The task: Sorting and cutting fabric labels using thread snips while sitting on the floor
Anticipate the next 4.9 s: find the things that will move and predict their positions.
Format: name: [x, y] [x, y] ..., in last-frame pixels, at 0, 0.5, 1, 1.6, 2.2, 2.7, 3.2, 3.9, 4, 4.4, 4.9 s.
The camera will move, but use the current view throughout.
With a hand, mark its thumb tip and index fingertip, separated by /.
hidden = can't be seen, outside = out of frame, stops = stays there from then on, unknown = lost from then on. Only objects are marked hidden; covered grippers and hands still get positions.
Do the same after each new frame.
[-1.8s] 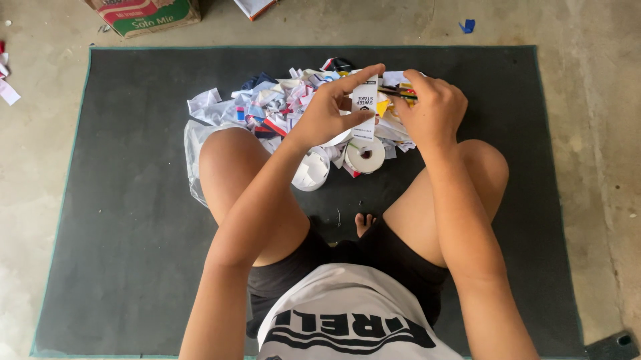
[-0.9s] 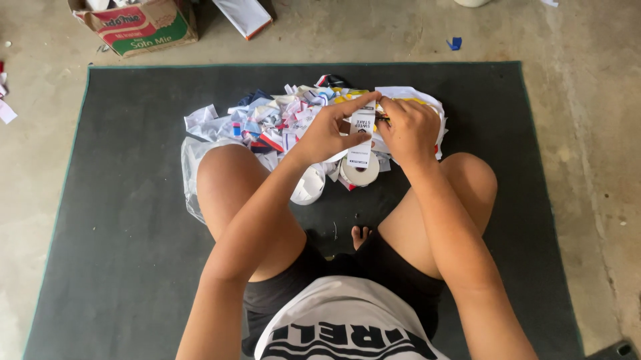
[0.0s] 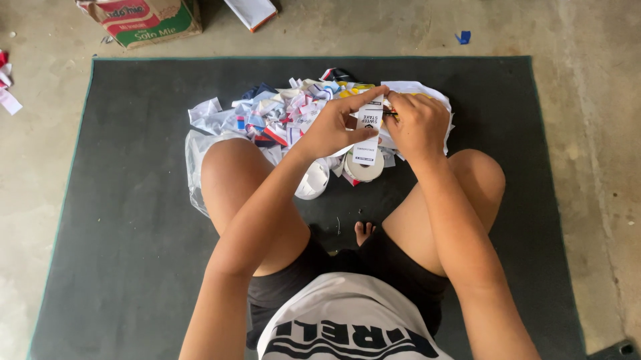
thread snips: [391, 113] [390, 113] [389, 113] [388, 112] [389, 114] [389, 113] [406, 107] [426, 105] stops
white printed label ribbon: [374, 102] [373, 104] [373, 104] [373, 104] [374, 105] [375, 102] [375, 105] [371, 128] stops
white Sweepstake label: [368, 138] [367, 138] [367, 138] [366, 139] [368, 139] [366, 139] [365, 140] [304, 166] [295, 165] [308, 174] hidden
left hand: [375, 133]/[382, 87] [375, 135]/[384, 87] [375, 134]/[385, 87] [375, 136]/[385, 87] [376, 138]/[386, 89] [376, 138]/[387, 87] [376, 138]/[386, 86] [309, 163]/[305, 161] [299, 164]/[297, 161] [310, 170]/[311, 173] [299, 170]/[302, 171]
right hand: [392, 110]/[390, 99] [394, 111]/[391, 102] [393, 109]/[390, 104] [391, 111]/[390, 105] [391, 112]/[389, 108] [392, 111]/[391, 106] [386, 106]/[380, 107] [405, 98]/[400, 104] [404, 101]/[400, 105] [407, 98]/[399, 107] [402, 99]/[397, 110]

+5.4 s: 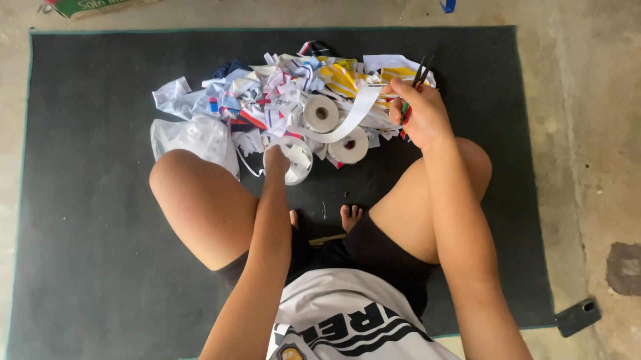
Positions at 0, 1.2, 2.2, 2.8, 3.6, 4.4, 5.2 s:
thread snips: [417, 85] [392, 92] [383, 116] [393, 90] [385, 100] [382, 104] [382, 106]
white printed label ribbon: [360, 109] [345, 97] [345, 101] [342, 100] [360, 96] stops
white Sweepstake label: hidden hidden [346, 112] [343, 113] [361, 133] stops
left hand: [285, 158]/[281, 152] [352, 89]/[348, 70] [354, 114]/[344, 68] [350, 110]/[346, 70] [367, 135]/[368, 80] [366, 125]/[366, 80] [365, 129]/[364, 82]
right hand: [392, 80]/[388, 88] [367, 97]/[363, 98] [362, 130]/[357, 130] [373, 101]/[375, 102] [380, 91]/[383, 81] [380, 95]/[384, 85] [378, 89]/[384, 88]

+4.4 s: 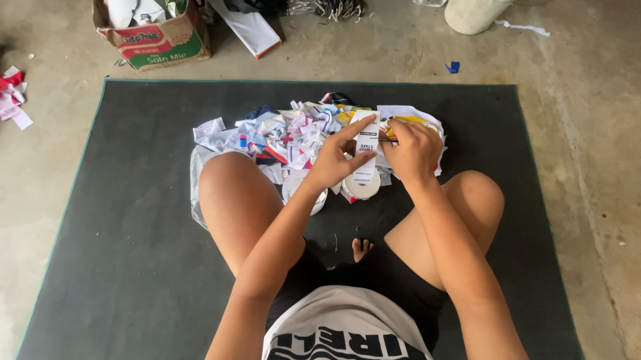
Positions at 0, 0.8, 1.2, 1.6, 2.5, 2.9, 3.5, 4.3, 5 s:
thread snips: [389, 139] [388, 141] [386, 143] [386, 143] [385, 143] [384, 143] [383, 145] [414, 130] [400, 133]
white printed label ribbon: [367, 127] [368, 127] [369, 129] [369, 129] [368, 128] [370, 128] [370, 129] [360, 124] [361, 152]
white Sweepstake label: [366, 161] [367, 166] [368, 167] [368, 167] [368, 166] [369, 167] [370, 168] [363, 165] [329, 172]
left hand: [373, 154]/[373, 116] [372, 159]/[372, 118] [375, 159]/[372, 118] [374, 159]/[372, 119] [374, 159]/[372, 118] [376, 160]/[374, 118] [377, 161]/[375, 119] [372, 157]/[368, 113] [336, 161]/[330, 143]
right hand: [387, 132]/[390, 123] [385, 126]/[390, 125] [390, 134]/[386, 125] [390, 135]/[386, 125] [391, 134]/[385, 128] [391, 137]/[386, 132] [388, 136]/[386, 136] [393, 120]/[386, 123] [379, 124]/[377, 130]

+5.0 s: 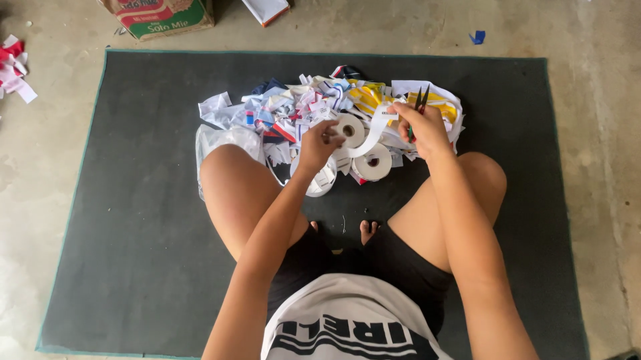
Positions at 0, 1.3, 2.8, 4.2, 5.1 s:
thread snips: [418, 112] [420, 115] [402, 125] [415, 124] [402, 124]
white printed label ribbon: [374, 132] [375, 134] [358, 124] [363, 131] [363, 129]
white Sweepstake label: [339, 153] [309, 169] hidden hidden hidden
left hand: [347, 141]/[341, 122] [309, 168]/[302, 167] [364, 125]/[361, 102] [371, 142]/[369, 102] [372, 137]/[374, 107]
right hand: [395, 102]/[392, 109] [396, 107]/[396, 114] [375, 132]/[371, 134] [393, 124]/[399, 116] [392, 122]/[401, 115]

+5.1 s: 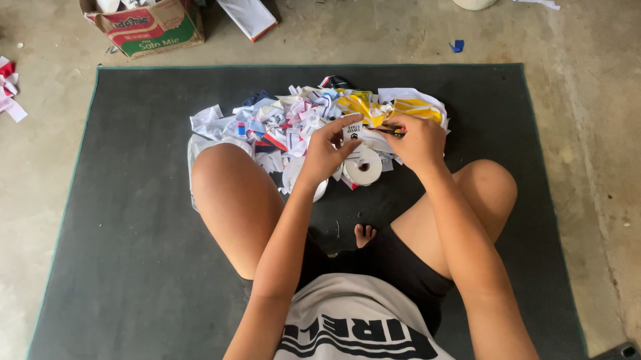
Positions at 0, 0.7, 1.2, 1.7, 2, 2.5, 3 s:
white printed label ribbon: [353, 135] [362, 146] [364, 147] stops
left hand: [361, 143]/[362, 114] [373, 156]/[371, 112] [372, 161]/[373, 117] stops

